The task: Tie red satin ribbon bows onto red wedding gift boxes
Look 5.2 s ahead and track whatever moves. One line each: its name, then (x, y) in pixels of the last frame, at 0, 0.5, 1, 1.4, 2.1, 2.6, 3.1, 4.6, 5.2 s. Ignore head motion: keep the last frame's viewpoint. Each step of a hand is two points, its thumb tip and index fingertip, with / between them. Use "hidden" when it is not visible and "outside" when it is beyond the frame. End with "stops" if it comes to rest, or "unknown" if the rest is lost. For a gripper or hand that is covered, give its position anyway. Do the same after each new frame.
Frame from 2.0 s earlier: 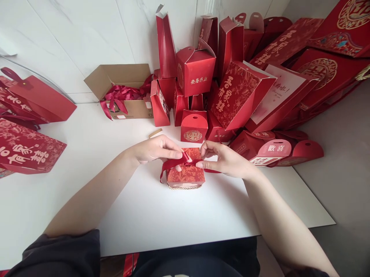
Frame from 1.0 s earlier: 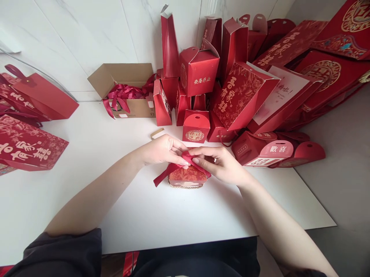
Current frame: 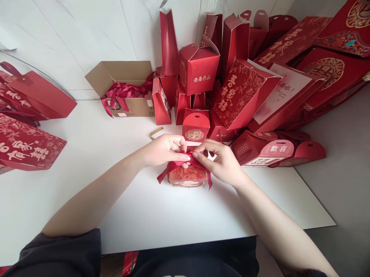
red satin ribbon: (190, 158) (189, 159) (187, 161) (190, 160) (196, 162) (188, 159) (186, 158) (186, 157) (185, 161)
left hand: (192, 159)/(183, 155) (190, 156)/(182, 155) (191, 162)/(182, 156) (189, 164)/(186, 160) (181, 155)/(187, 158) (178, 155)/(182, 155) (176, 155)/(175, 161) (178, 161)/(179, 156) (178, 169)/(184, 159)
right hand: (195, 154)/(195, 159) (192, 158)/(191, 160) (196, 164)/(189, 166) (197, 160)/(195, 159) (195, 157)/(193, 158) (189, 158)/(186, 157) (189, 158)/(188, 159) (200, 151)/(200, 153) (202, 146)/(198, 148)

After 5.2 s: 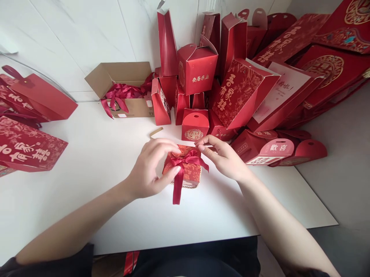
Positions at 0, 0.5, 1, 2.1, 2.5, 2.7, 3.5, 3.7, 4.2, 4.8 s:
small red floral gift box: (184, 167) (185, 166) (184, 166) (187, 173) (187, 173) (188, 174) (187, 177) (186, 177) (182, 175) (187, 178)
red satin ribbon: (184, 161) (183, 161) (183, 161) (187, 165) (188, 166) (189, 167) (187, 170) (187, 170) (183, 168) (188, 171)
left hand: (177, 169)/(183, 160) (175, 163)/(177, 160) (173, 161)/(176, 159) (185, 163)/(184, 164) (184, 165)/(184, 166) (184, 165)/(185, 166) (186, 168)/(185, 168) (185, 168)/(184, 168) (176, 165)/(173, 161) (185, 168)/(186, 169)
right hand: (200, 146)/(197, 149) (195, 153)/(192, 155) (193, 157)/(196, 161) (196, 160)/(193, 160) (199, 150)/(195, 157) (192, 155)/(193, 164) (192, 160)/(191, 174) (190, 166)/(198, 175) (190, 166)/(196, 170) (191, 166)/(202, 173)

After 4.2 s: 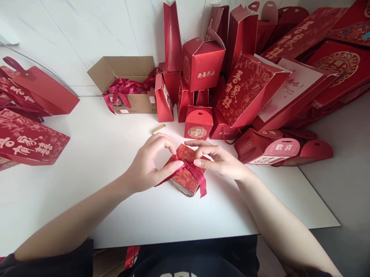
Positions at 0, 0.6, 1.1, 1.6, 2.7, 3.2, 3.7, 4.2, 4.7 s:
left hand: (180, 162)/(177, 158) (189, 165)/(189, 166) (188, 165)/(188, 167) (175, 167)/(187, 159) (176, 169)/(184, 174) (177, 163)/(181, 167) (181, 163)/(179, 168) (181, 162)/(179, 165) (182, 160)/(179, 169)
right hand: (194, 163)/(200, 168) (195, 163)/(206, 170) (197, 162)/(208, 168) (200, 151)/(202, 166) (197, 155)/(196, 166) (196, 155)/(200, 167) (197, 155)/(203, 166) (198, 152)/(205, 164) (211, 149)/(212, 160)

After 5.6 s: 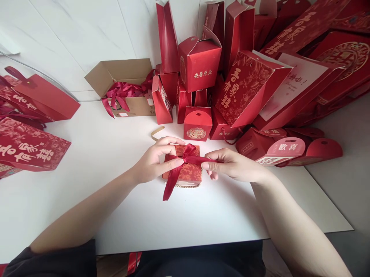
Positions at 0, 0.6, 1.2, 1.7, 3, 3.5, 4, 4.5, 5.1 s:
small red floral gift box: (183, 167) (181, 168) (175, 170) (180, 169) (183, 172) (184, 169) stops
red satin ribbon: (186, 159) (180, 160) (178, 161) (186, 163) (183, 163) stops
left hand: (182, 159)/(171, 166) (178, 149)/(177, 160) (178, 148)/(183, 157) (184, 163)/(171, 166) (180, 157)/(170, 168) (178, 154)/(176, 167) (170, 150)/(174, 163) (169, 150)/(168, 165) (176, 157)/(166, 168)
right hand: (202, 168)/(209, 176) (203, 166)/(211, 173) (188, 186)/(179, 184) (202, 156)/(207, 161) (191, 153)/(198, 165) (193, 158)/(202, 170) (195, 157)/(202, 169) stops

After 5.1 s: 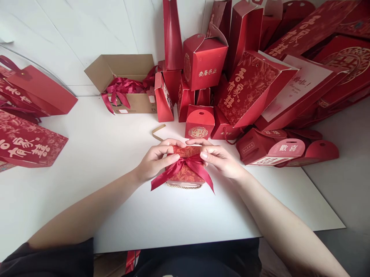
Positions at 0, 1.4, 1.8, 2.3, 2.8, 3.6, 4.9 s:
small red floral gift box: (186, 167) (182, 162) (182, 164) (185, 164) (183, 166) (185, 160) (172, 173)
red satin ribbon: (185, 160) (181, 156) (182, 159) (187, 162) (183, 163) (184, 157) (171, 165)
right hand: (200, 153)/(206, 168) (198, 154)/(203, 167) (198, 158)/(203, 168) (201, 149)/(209, 163) (204, 148)/(200, 146) (177, 188)/(166, 186) (199, 170)/(193, 172)

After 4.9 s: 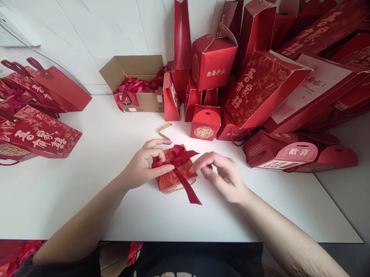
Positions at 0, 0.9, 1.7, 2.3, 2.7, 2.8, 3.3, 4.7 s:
left hand: (172, 166)/(157, 169) (169, 168)/(157, 174) (165, 160)/(163, 173) (161, 153)/(165, 165) (163, 152)/(167, 163) (163, 152)/(166, 164) (165, 155)/(157, 170) (165, 152)/(159, 172)
right hand: (202, 168)/(196, 169) (204, 156)/(202, 158) (199, 173)/(190, 165) (200, 161)/(206, 170) (199, 156)/(202, 164) (197, 159)/(198, 161) (196, 159)/(206, 169) (205, 168)/(201, 164)

